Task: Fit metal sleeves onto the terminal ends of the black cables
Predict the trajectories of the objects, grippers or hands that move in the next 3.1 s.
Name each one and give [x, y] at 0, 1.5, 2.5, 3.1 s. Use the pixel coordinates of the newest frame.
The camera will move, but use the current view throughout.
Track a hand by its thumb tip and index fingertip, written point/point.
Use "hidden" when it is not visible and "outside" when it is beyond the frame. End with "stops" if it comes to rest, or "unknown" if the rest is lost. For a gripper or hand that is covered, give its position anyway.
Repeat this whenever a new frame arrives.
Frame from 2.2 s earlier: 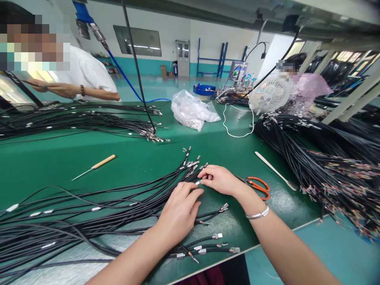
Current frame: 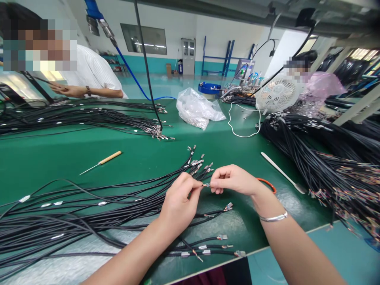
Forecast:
black cable with metal terminal: [205, 185] [205, 184] [192, 173] [195, 174]
left hand: [200, 187]/[203, 190] [207, 189]/[204, 188] [192, 177]/[193, 175] [196, 180]/[195, 177]
right hand: [210, 185]/[212, 187] [208, 180]/[210, 184] [206, 177]/[192, 173] [201, 172]/[199, 166]

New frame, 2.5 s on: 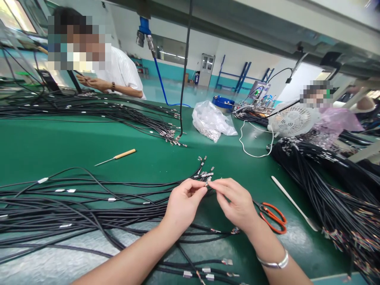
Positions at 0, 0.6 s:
right hand: [220, 192]/[208, 185] [216, 186]/[214, 179]

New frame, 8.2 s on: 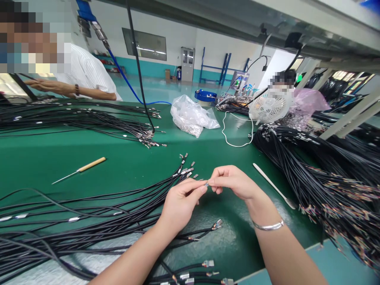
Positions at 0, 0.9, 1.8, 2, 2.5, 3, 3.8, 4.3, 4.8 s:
black cable with metal terminal: [207, 184] [207, 252] [217, 251] stops
left hand: [206, 188]/[210, 186] [200, 243]/[197, 259] [199, 188]/[205, 187] [195, 186]/[201, 183] [199, 189]/[205, 185] [198, 189]/[201, 187] [198, 188]/[199, 188] stops
right hand: [208, 183]/[213, 186] [214, 188]/[214, 189] [207, 183]/[208, 184] [206, 182]/[205, 180] [204, 184]/[207, 188] stops

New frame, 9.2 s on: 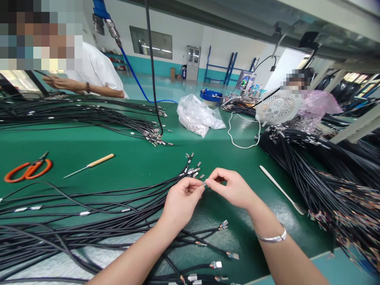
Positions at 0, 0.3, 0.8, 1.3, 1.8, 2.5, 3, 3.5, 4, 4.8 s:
black cable with metal terminal: [204, 184] [204, 183] [213, 202] [219, 216] [218, 209] stops
black cable with metal terminal: hidden hidden [211, 185] [213, 186] [214, 182] [215, 179] [215, 177] [214, 177] [212, 174] [214, 177]
left hand: [207, 187]/[204, 187] [205, 186]/[202, 186] [205, 208]/[211, 210] [211, 218]/[219, 222] [213, 185]/[217, 183] [214, 182]/[216, 181] [213, 181]/[215, 179] [213, 181]/[212, 180] [209, 179]/[211, 174] [214, 181]/[217, 179]
right hand: [208, 182]/[211, 187] [208, 182]/[210, 188] [221, 196]/[224, 199] [218, 182]/[216, 182] [219, 181]/[216, 181] [217, 175]/[218, 179] [216, 173]/[218, 179] [215, 173]/[219, 180] stops

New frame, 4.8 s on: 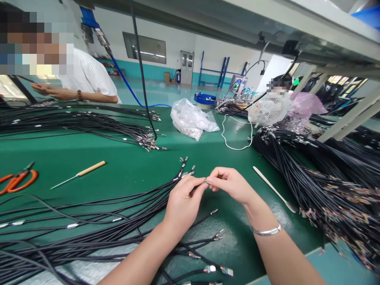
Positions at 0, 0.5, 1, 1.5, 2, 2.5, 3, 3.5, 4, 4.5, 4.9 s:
black cable with metal terminal: [205, 181] [207, 184] [212, 224] [217, 218] stops
black cable with metal terminal: hidden hidden [201, 185] [206, 182] [206, 183] [206, 183] [207, 183] [209, 193] [209, 234] [214, 241] [214, 241]
black cable with metal terminal: hidden hidden hidden hidden hidden hidden hidden hidden [201, 192] [204, 185] [205, 183]
left hand: [206, 185]/[210, 183] [203, 190]/[210, 185] [209, 222]/[216, 233] [201, 187]/[207, 184] [202, 187]/[206, 186] [202, 186]/[205, 186] [206, 187]/[209, 186] [205, 195]/[210, 197] [209, 215]/[218, 221] [200, 190]/[206, 187] [205, 188]/[208, 191]
right hand: [207, 180]/[210, 185] [210, 182]/[214, 186] [210, 190]/[206, 186] [207, 181]/[207, 178] [210, 180]/[211, 183] [209, 181]/[212, 185] [208, 182]/[211, 187] [211, 191]/[215, 194] [205, 190]/[201, 187] [207, 183]/[206, 182] [209, 182]/[206, 178]

